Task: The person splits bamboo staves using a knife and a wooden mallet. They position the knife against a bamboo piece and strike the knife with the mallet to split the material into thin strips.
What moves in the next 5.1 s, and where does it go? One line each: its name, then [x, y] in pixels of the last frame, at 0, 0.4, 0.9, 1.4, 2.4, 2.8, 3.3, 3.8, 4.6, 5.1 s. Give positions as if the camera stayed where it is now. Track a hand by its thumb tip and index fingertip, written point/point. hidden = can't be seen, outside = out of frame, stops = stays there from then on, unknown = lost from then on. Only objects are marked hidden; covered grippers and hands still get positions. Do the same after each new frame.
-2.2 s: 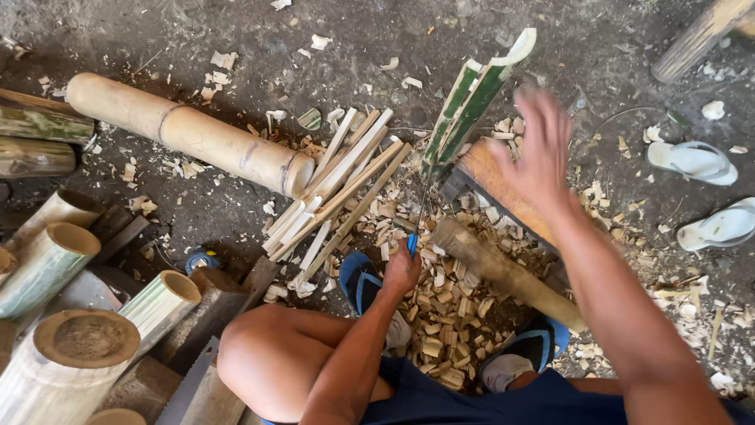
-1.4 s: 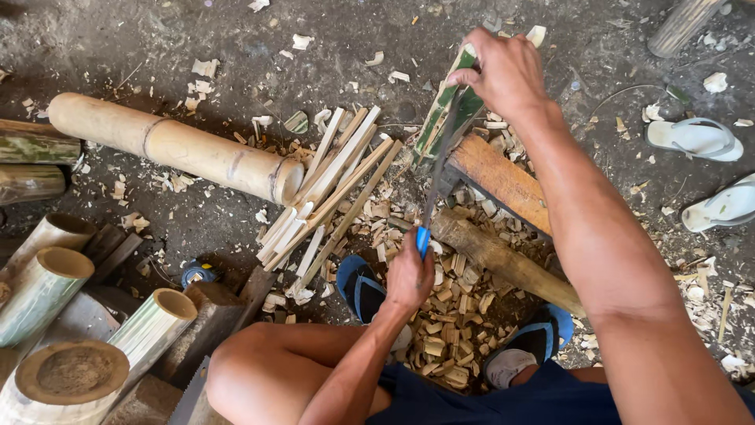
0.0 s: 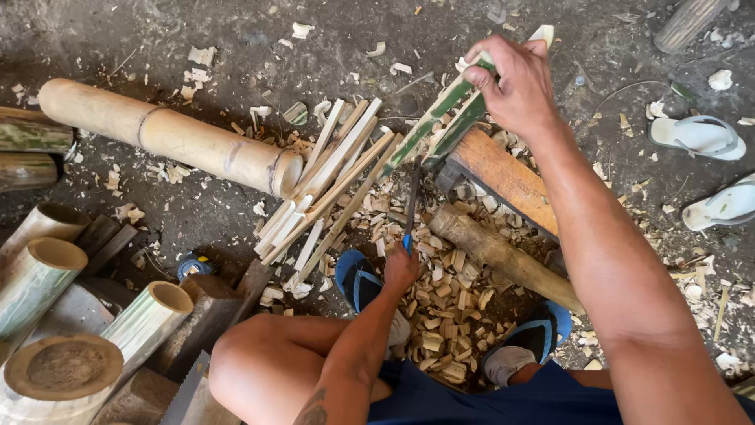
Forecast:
long knife with blue handle: [413, 201] [408, 233] [408, 233] [410, 210] [444, 179] [430, 183] [431, 183] [448, 163] [443, 189] [389, 232]
wooden club mallet: [504, 257] [504, 257] [504, 257] [504, 257] [504, 257] [504, 257] [504, 257] [504, 262] outside [614, 98]
wide curved green bamboo stave: [470, 116] [458, 129] [469, 132] [462, 123] [438, 130] [423, 135] [417, 144] [426, 130] stops
narrow green bamboo strip: [432, 118] [429, 129] [308, 206] [317, 200] stops
left hand: [414, 254]/[404, 251] [416, 176]/[393, 149] [355, 176]/[341, 148] [415, 267]/[390, 239] [440, 255]/[435, 227] [442, 252]/[434, 223] [443, 252]/[439, 227] [447, 250]/[438, 226] [451, 254]/[436, 224] [411, 227]/[392, 212]
right hand: [467, 67]/[473, 60] [447, 94]/[456, 83] [479, 130]/[480, 106] [452, 110]/[471, 98] [481, 33]/[465, 19] [473, 39]/[461, 25] [474, 41]/[461, 28] [484, 272]/[510, 235] [720, 76]/outside [560, 126]/[680, 12]

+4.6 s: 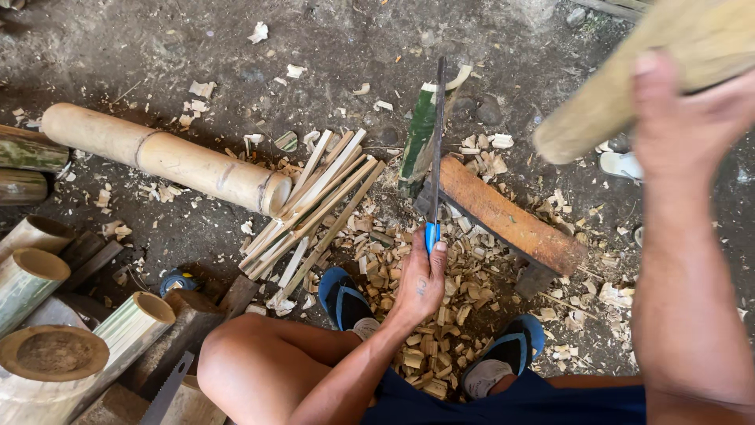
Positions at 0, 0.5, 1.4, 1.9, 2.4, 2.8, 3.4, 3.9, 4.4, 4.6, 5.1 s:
long knife with blue handle: [436, 159] [401, 190] [392, 211] [392, 223] [392, 236] [395, 232] [397, 228] [403, 219] [402, 221] [403, 222] [427, 195]
wooden club mallet: [661, 71] [544, 89] [541, 75] [445, 92] [422, 194] [425, 193] [430, 177] [478, 269] [484, 271] stops
narrow green bamboo strip: hidden [401, 115] [401, 115] [401, 115] [401, 115] [401, 115] [401, 115] [401, 115] [401, 115] [412, 116] [420, 123]
left hand: [441, 241]/[427, 223] [406, 222]/[388, 216] [391, 251]/[387, 242] [393, 258]/[381, 242] [395, 266]/[383, 248] [399, 267]/[391, 254] [397, 266]/[390, 257] [401, 266]/[392, 253] [396, 269]/[387, 263] [398, 267]/[388, 261] [419, 239]/[412, 230]
right hand: [625, 86]/[716, 23] [521, 125]/[591, 43] [461, 147]/[511, 64] [450, 149]/[498, 79] [442, 241]/[459, 190] [449, 236]/[465, 190] [446, 237]/[461, 189] [487, 280]/[498, 251] [418, 95]/[429, 79] [415, 108]/[436, 91] [423, 99]/[443, 93]

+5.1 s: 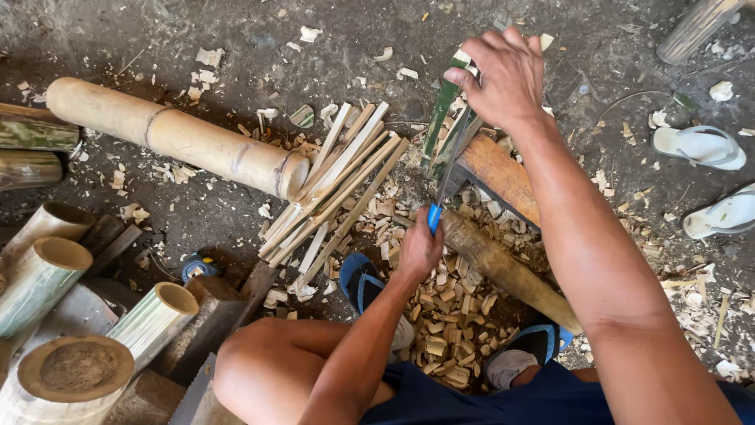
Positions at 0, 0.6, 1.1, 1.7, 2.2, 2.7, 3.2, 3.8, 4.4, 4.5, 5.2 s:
long knife with blue handle: [446, 179] [417, 220] [420, 236] [420, 236] [417, 231] [462, 158] [465, 164] [467, 165] [468, 162] [467, 162] [459, 160]
wooden club mallet: [510, 269] [510, 269] [510, 269] [510, 269] [510, 269] [510, 269] [510, 269] [510, 269] [510, 269] [502, 270] [543, 244]
wide curved green bamboo stave: [466, 128] [468, 130] [451, 157] [465, 129] [478, 122] [466, 138] [448, 135] [450, 134] [454, 126] stops
narrow green bamboo strip: [442, 109] [438, 107] [435, 116] [320, 186] stops
left hand: [436, 229]/[428, 217] [417, 270]/[400, 253] [403, 166]/[397, 142] [390, 218]/[381, 220] [432, 251]/[419, 256] [457, 265]/[437, 227] [461, 264]/[443, 231] [462, 267]/[445, 234] [464, 265]/[446, 233] [463, 265]/[446, 233] [460, 259]/[446, 229]
right hand: [445, 73]/[470, 64] [458, 68]/[480, 63] [465, 87]/[484, 77] [474, 127]/[477, 100] [478, 84]/[479, 73] [514, 55]/[479, 46] [490, 62]/[484, 26] [492, 61]/[484, 28] [492, 186]/[498, 164] [503, 291]/[512, 246] unknown

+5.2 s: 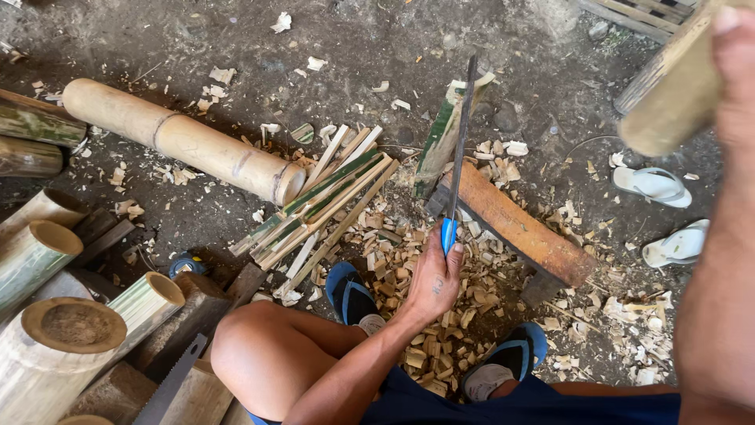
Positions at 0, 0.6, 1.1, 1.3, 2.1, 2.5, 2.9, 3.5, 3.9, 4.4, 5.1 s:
long knife with blue handle: [460, 159] [417, 200] [413, 215] [413, 213] [411, 231] [414, 234] [413, 240] [412, 228] [420, 217] [422, 209] [498, 218]
wooden club mallet: [534, 223] [652, 85] [452, 161] [580, 83] [446, 185] [499, 129] [465, 237] [497, 288] stops
wide curved green bamboo stave: [448, 135] [448, 135] [448, 135] [448, 135] [448, 135] [448, 135] [448, 135] [448, 135] [470, 141] [480, 134] [633, 143]
narrow green bamboo strip: hidden [430, 85] [430, 85] [430, 85] [430, 85] [430, 85] [430, 85] [430, 85] [467, 111] [496, 94] [690, 101]
left hand: [458, 243]/[445, 221] [414, 237]/[403, 219] [411, 243]/[401, 238] [410, 248]/[398, 240] [410, 262]/[403, 256] [409, 265]/[402, 258] [409, 272]/[404, 267] [406, 270]/[398, 264] [417, 265]/[412, 267] [416, 247]/[408, 241] [474, 264]/[467, 255]

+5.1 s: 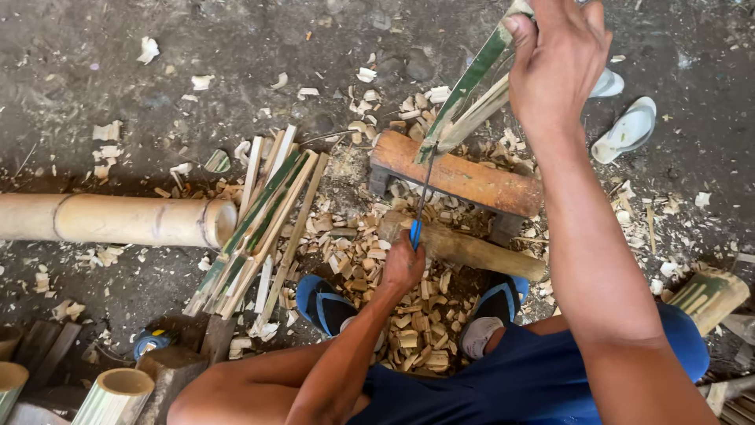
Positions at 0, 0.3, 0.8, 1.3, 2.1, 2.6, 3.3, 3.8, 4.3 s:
long knife with blue handle: [423, 195] [411, 205] [404, 230] [394, 245] [394, 245] [394, 245] [400, 239] [282, 174] [271, 171]
wooden club mallet: [466, 248] [466, 248] [466, 248] [466, 248] [478, 253] [535, 249] [477, 256] stops
wide curved green bamboo stave: [481, 109] [508, 115] [468, 170] [435, 207] [284, 154] [291, 146] [284, 197] [277, 234] [297, 228]
narrow green bamboo strip: [466, 85] [492, 87] [428, 135] [352, 101] [241, 209] stops
left hand: [419, 247]/[411, 239] [412, 243]/[405, 241] [392, 272]/[371, 254] [364, 149]/[346, 120] [369, 146]/[359, 118] [350, 157]/[335, 136] [337, 185]/[326, 170] [337, 196]/[328, 180] [342, 197]/[333, 183]
right hand: [522, 22]/outside [547, 18]/[549, 11] [432, 95]/[436, 82] [503, 126]/[518, 76] [410, 205]/[425, 183] [480, 250]/[488, 229] [390, 251]/[397, 243] [370, 225]/[370, 196] [368, 230]/[365, 201]

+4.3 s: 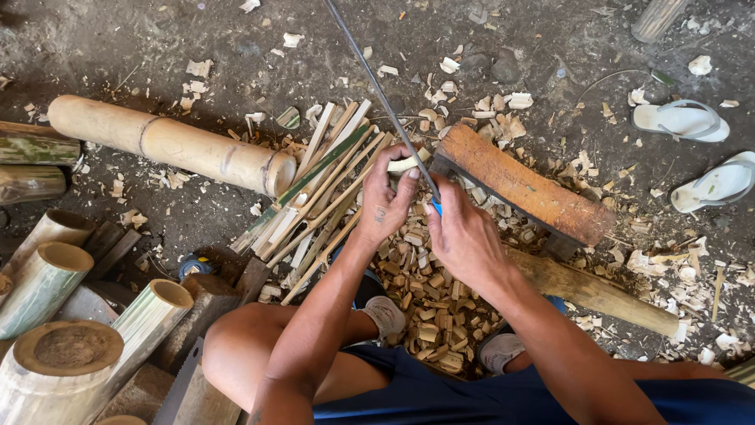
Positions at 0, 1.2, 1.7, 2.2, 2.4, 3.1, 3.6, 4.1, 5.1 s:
long knife with blue handle: [389, 113] [414, 74] [376, 68] [399, 55] [412, 157] [425, 149] [510, 135] [488, 111] [527, 158]
wide curved green bamboo stave: [408, 168] [412, 149] [405, 155] [414, 134] [407, 186] [398, 130] [490, 81] [427, 92] [529, 87]
left hand: [418, 171]/[412, 155] outside outside outside/[309, 6] [381, 118]/[369, 119] [374, 99]/[376, 87] [502, 72]/[493, 53] [433, 88]/[426, 65] [559, 60]/[540, 13]
right hand: [434, 209]/[439, 179] [460, 173]/[467, 154] [455, 175]/[462, 168] [475, 178]/[486, 176] [434, 208]/[437, 190] [432, 205]/[440, 194] [490, 181]/[501, 173] [469, 194]/[480, 184] [498, 195]/[510, 187]

